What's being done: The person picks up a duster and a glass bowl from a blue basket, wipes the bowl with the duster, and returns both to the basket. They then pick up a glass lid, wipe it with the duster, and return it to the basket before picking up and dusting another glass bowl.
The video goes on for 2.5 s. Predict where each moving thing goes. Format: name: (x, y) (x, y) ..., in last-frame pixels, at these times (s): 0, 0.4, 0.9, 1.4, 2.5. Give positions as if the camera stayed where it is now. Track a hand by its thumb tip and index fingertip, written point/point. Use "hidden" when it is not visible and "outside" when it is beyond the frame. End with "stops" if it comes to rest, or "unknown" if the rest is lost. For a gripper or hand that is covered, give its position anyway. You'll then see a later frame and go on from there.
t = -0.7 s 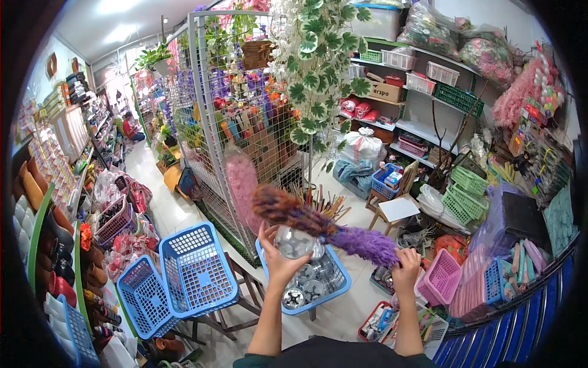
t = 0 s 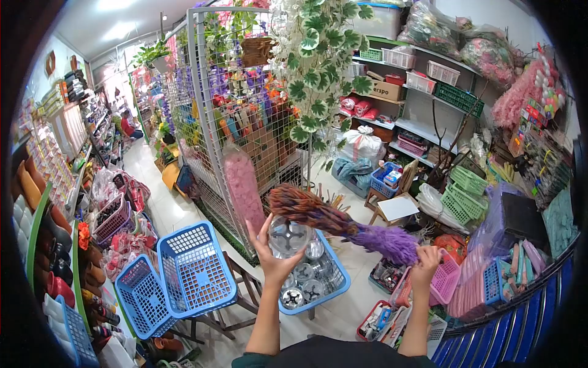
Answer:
purple and brown feather duster: (347, 227) (348, 229) (343, 251) (355, 253) (330, 245)
clear glass bowl: (289, 236) (293, 237) (295, 235) (288, 240) (280, 263)
left hand: (305, 248)/(248, 221) (307, 248)/(252, 219) (309, 251)/(255, 219) (303, 257)/(251, 220) (291, 276)/(253, 250)
right hand: (412, 258)/(414, 249) (414, 257)/(416, 251) (412, 262)/(414, 256) (413, 268)/(416, 262) (346, 287)/(347, 283)

